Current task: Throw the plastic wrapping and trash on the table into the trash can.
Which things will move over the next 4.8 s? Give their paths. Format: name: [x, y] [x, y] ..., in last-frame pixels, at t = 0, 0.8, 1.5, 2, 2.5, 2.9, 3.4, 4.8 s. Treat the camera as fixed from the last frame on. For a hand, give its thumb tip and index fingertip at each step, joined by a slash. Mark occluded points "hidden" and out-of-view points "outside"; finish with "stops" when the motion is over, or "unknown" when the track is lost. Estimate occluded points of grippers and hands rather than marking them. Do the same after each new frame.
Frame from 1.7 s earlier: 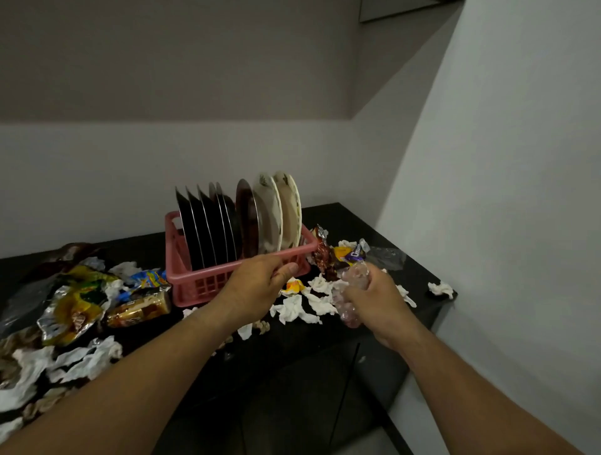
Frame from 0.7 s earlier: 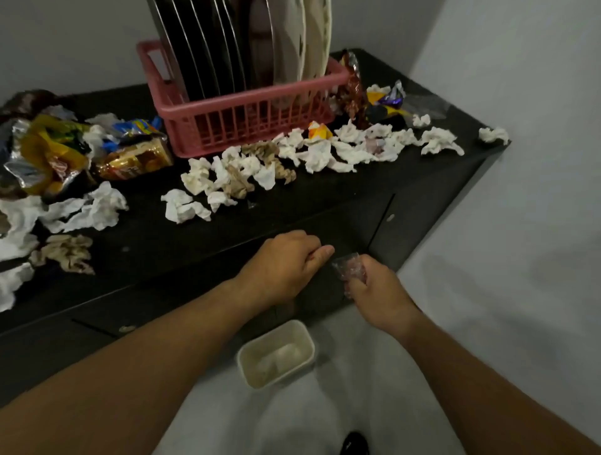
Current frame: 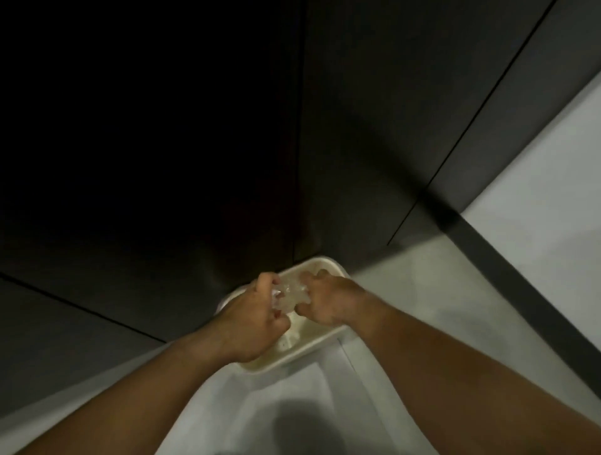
crumpled clear pinkish plastic wrap: [289, 296] [320, 317] hidden hidden hidden hidden hidden hidden
left hand: [289, 313]/[283, 281] [325, 306]/[326, 286] unknown
right hand: [295, 307]/[302, 275] [359, 272]/[354, 265] unknown

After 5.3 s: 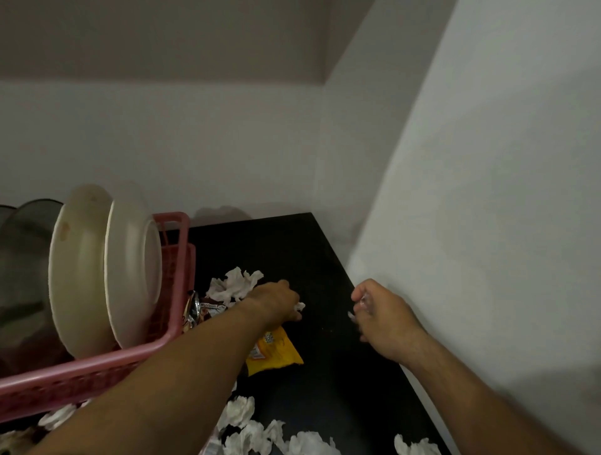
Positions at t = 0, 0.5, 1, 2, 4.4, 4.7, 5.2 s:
clear plastic bag: [354, 315] hidden hidden hidden outside outside hidden
small crumpled white tissue: [299, 307] [290, 289] [272, 290] hidden hidden hidden hidden
left hand: [299, 315]/[291, 301] [310, 277]/[300, 275] [266, 306]/[273, 285] outside outside outside outside
right hand: [356, 309]/[350, 300] [336, 274]/[348, 310] [320, 303]/[309, 301] outside outside outside outside

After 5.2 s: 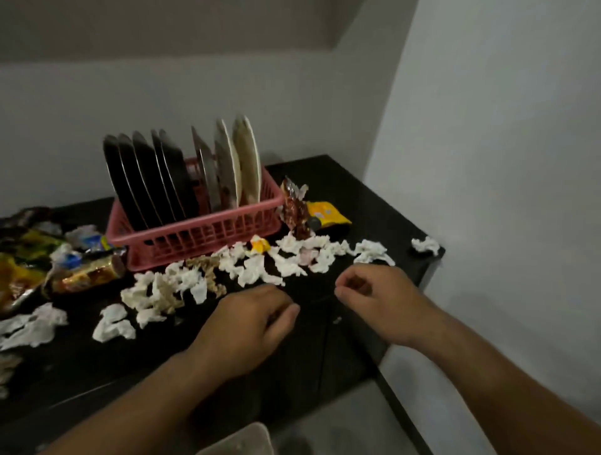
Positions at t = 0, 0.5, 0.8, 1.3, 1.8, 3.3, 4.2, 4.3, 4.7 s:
yellow snack wrapper: [326, 214] [326, 214] [326, 214] [319, 209] [349, 212] [366, 174] [357, 243] [365, 261] [349, 366]
crumpled white tissue: [300, 190] [300, 190] [300, 190] [300, 190] [307, 190] [315, 158] hidden hidden hidden
left hand: [298, 308]/[293, 315] [303, 212]/[301, 218] [320, 177]/[319, 180] [311, 157]/[310, 157] [304, 202]/[304, 180] [309, 172]/[318, 166] [309, 216]/[297, 241] [311, 240]/[299, 260] [308, 334]/[281, 366]
right hand: [335, 291]/[334, 292] [355, 230]/[351, 210] [350, 217]/[344, 194] [339, 225]/[310, 201] [349, 216]/[342, 209] [356, 157]/[355, 149] [350, 270]/[348, 238] [359, 278]/[357, 260] [321, 363]/[350, 381]

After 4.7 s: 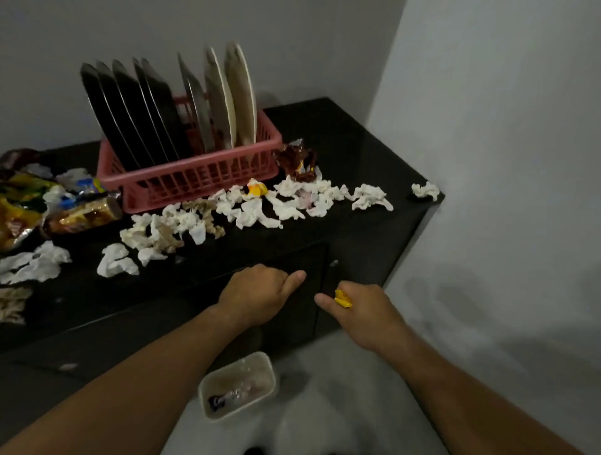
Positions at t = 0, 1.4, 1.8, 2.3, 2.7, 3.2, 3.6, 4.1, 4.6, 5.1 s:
yellow snack wrapper: [343, 298] [251, 391] [259, 382] [259, 382] [259, 382] [259, 382] hidden hidden hidden hidden
small white tissue wad: [426, 190] [426, 190] [426, 190] [426, 190] [426, 190] [426, 190] [426, 190] [419, 191] [416, 196] hidden
large crumpled white tissue: [371, 197] [371, 197] [371, 197] [371, 197] [371, 197] [371, 197] [371, 197] [371, 197] [393, 196] hidden
left hand: [305, 269]/[279, 298] [234, 394]/[235, 389] [257, 393]/[254, 390] [259, 389]/[255, 394] [273, 353]/[264, 358] [349, 232]/[342, 226] [379, 202]/[372, 189] [371, 187]/[375, 169] [387, 200]/[397, 188] [369, 131]/[357, 142]
right hand: [317, 296]/[343, 311] [247, 390]/[247, 388] [262, 373]/[258, 377] [267, 370]/[264, 373] [281, 344]/[282, 345] [372, 231]/[372, 218] [431, 221]/[434, 211] [411, 189]/[423, 175] [409, 187]/[409, 186] [389, 167]/[379, 165]

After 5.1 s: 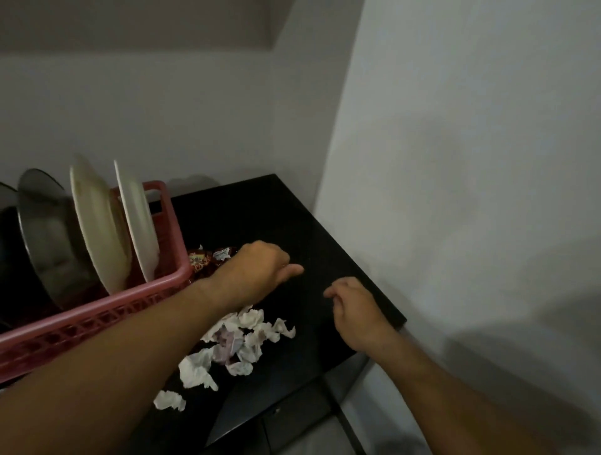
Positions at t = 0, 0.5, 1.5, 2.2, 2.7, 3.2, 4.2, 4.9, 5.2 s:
twisted white tissue: [271, 331] [257, 333] [303, 293] [325, 273] [320, 296] outside outside outside outside
left hand: [301, 266]/[288, 274] [257, 276]/[234, 295] [272, 303]/[263, 301] [264, 276]/[272, 277] [260, 294]/[245, 297] [106, 378]/[81, 412] outside outside outside
right hand: [334, 297]/[323, 290] [262, 331]/[271, 325] [290, 296]/[310, 301] [326, 284]/[306, 268] [292, 275]/[311, 309] [190, 399]/[181, 439] outside outside outside

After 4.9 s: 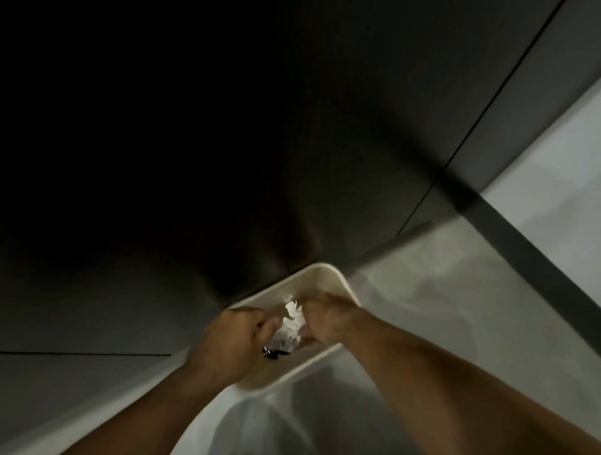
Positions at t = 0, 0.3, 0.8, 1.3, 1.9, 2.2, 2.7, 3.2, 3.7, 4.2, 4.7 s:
small white tissue wad: hidden [321, 329] [346, 320] [346, 320] hidden hidden hidden hidden hidden hidden hidden
twisted white tissue: [293, 321] [307, 318] [341, 321] [341, 321] hidden hidden hidden hidden hidden hidden hidden
left hand: [276, 318]/[258, 341] [292, 317]/[294, 317] [303, 316]/[301, 306] unknown
right hand: [303, 331]/[306, 317] [317, 310]/[315, 317] [341, 271]/[336, 264] unknown

